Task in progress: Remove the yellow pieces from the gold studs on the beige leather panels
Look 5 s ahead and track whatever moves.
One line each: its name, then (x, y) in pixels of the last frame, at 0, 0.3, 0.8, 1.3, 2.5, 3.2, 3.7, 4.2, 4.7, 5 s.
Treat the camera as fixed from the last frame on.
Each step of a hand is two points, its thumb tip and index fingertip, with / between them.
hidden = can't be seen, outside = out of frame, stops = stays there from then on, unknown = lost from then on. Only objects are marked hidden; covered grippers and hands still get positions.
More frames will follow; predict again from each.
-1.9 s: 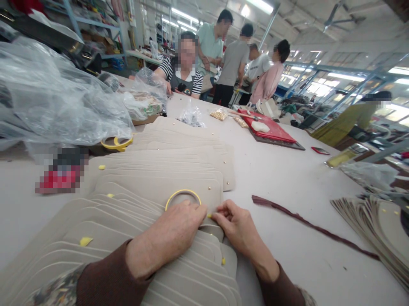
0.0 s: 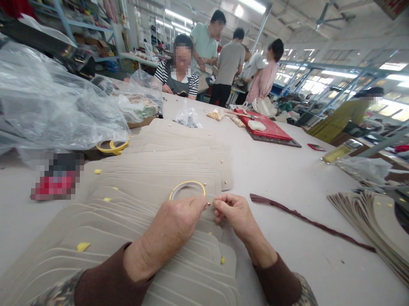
yellow tape roll: (188, 195) (181, 190) (176, 180) (177, 184) (174, 181) (174, 180) (187, 194) (186, 192) (183, 194) (180, 190)
small yellow tape piece: hidden hidden (209, 202) hidden (205, 218) hidden hidden hidden hidden hidden
left hand: (199, 207)/(201, 214) (192, 205)/(196, 211) (187, 193)/(190, 196) (186, 196)/(190, 199) (185, 193)/(190, 195) (185, 193)/(191, 194) (198, 205)/(208, 192) (197, 206)/(199, 208) (195, 206)/(197, 213) (192, 207)/(193, 210)
right hand: (213, 202)/(212, 206) (211, 205)/(209, 210) (214, 203)/(214, 205) (210, 216)/(207, 222) (220, 221)/(205, 222) (216, 220)/(202, 222) (211, 203)/(204, 197) (211, 204)/(204, 208) (209, 202)/(210, 205) (209, 209)/(207, 214)

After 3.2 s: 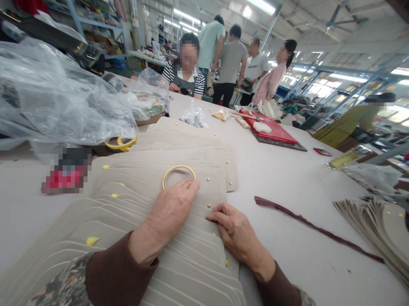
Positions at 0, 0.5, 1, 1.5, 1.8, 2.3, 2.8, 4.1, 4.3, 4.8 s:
yellow tape roll: (180, 179) (193, 194) (192, 191) (189, 193) (185, 189) (185, 192) (185, 192) (191, 192) (197, 191) (182, 174)
left hand: (191, 192)/(196, 194) (204, 205)/(214, 192) (203, 206)/(205, 208) (201, 206)/(202, 213) (197, 207)/(198, 210) (197, 208)/(198, 210) (196, 207)/(198, 210) (202, 204)/(204, 209) (207, 203)/(209, 211) (192, 186)/(195, 188)
right hand: (220, 221)/(206, 223) (217, 204)/(210, 197) (216, 205)/(210, 208) (215, 202)/(215, 206) (214, 210)/(211, 215) (212, 208)/(210, 207) (211, 210)/(207, 213) (217, 207)/(210, 210) (217, 198)/(217, 202) (214, 194)/(211, 198)

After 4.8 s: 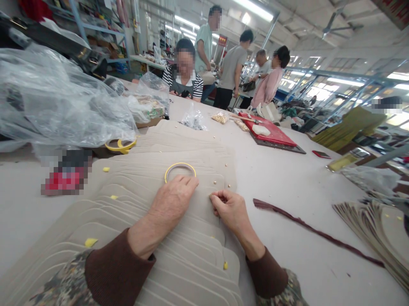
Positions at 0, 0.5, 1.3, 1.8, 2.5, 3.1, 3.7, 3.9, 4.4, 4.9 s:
yellow tape roll: (181, 176) (180, 177) (178, 176) (182, 180) (188, 194) (193, 192) (191, 194) (188, 189) (186, 191) (185, 191)
left hand: (191, 188)/(194, 190) (191, 189)/(194, 191) (184, 188)/(194, 191) (187, 193)/(195, 197) (198, 206)/(199, 213) (201, 206)/(205, 203) (202, 206)/(202, 215) (199, 207)/(200, 213) (195, 207)/(198, 212) (194, 206)/(197, 211)
right hand: (213, 197)/(210, 200) (212, 196)/(211, 200) (211, 197)/(206, 200) (209, 208)/(204, 208) (219, 197)/(215, 196) (213, 205)/(206, 207) (214, 200)/(213, 205) (221, 206)/(222, 211) (219, 212)/(217, 218) (220, 214)/(216, 217)

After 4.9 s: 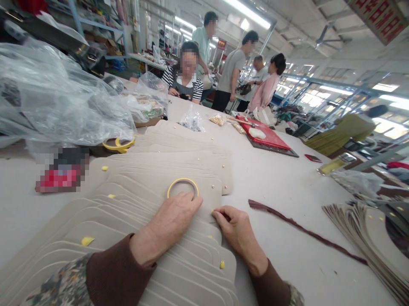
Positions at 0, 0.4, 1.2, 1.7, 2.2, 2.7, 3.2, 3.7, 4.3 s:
yellow tape roll: (183, 191) (191, 191) (186, 190) (183, 190) (183, 188) (176, 178) (177, 178) (193, 194) (194, 196)
left hand: (191, 206)/(194, 211) (201, 204)/(210, 200) unknown
right hand: (216, 214)/(213, 217) (214, 217)/(217, 230) (208, 207)/(204, 207) (219, 199)/(218, 203) (214, 199)/(212, 200) (214, 199)/(211, 203) (212, 217)/(211, 223) (213, 206)/(207, 207) (217, 200)/(219, 204)

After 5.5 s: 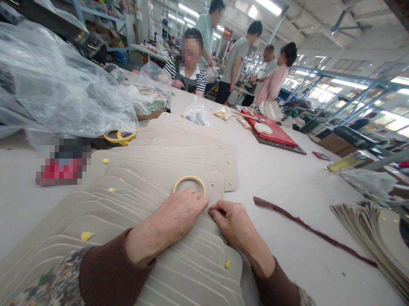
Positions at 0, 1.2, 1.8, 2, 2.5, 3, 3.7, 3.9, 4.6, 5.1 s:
yellow tape roll: (190, 190) (192, 189) (190, 186) (192, 185) (186, 184) (186, 185) (186, 178) (190, 183) (194, 188) (188, 183)
small yellow tape piece: hidden hidden hidden hidden (213, 193) (214, 193) (213, 209) (212, 215) stops
left hand: (200, 207)/(201, 212) (205, 201)/(215, 190) (202, 197)/(203, 205) (206, 198)/(205, 206) (197, 200)/(199, 204) (196, 200)/(200, 204) (198, 191)/(203, 190) (203, 195)/(211, 185) (206, 200)/(207, 207) (200, 196)/(200, 201)
right hand: (214, 212)/(210, 216) (220, 200)/(215, 198) (215, 201)/(210, 203) (214, 194)/(213, 199) (216, 194)/(214, 198) (217, 191)/(216, 187) (214, 210)/(212, 217) (216, 199)/(211, 196) (216, 196)/(215, 200) (220, 190)/(218, 193)

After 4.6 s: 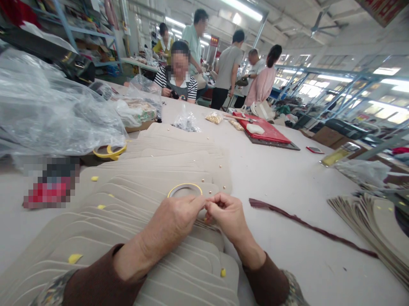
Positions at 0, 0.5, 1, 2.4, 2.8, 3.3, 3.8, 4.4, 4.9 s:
yellow tape roll: (185, 196) (180, 192) (179, 195) (177, 197) (177, 197) (177, 197) (178, 197) (187, 194) (184, 195)
left hand: (198, 208)/(200, 214) (193, 204)/(194, 209) (191, 213)/(194, 213) (189, 209)/(196, 207) (189, 210)/(197, 208) (190, 209)/(197, 208) (196, 209)/(198, 211) (197, 206)/(205, 193) (197, 208)/(199, 215)
right hand: (208, 203)/(207, 207) (213, 196)/(212, 199) (214, 205)/(214, 209) (213, 196)/(211, 196) (213, 209)/(214, 214) (214, 207)/(212, 203) (212, 208)/(209, 213) (209, 208)/(202, 204) (208, 208)/(204, 212)

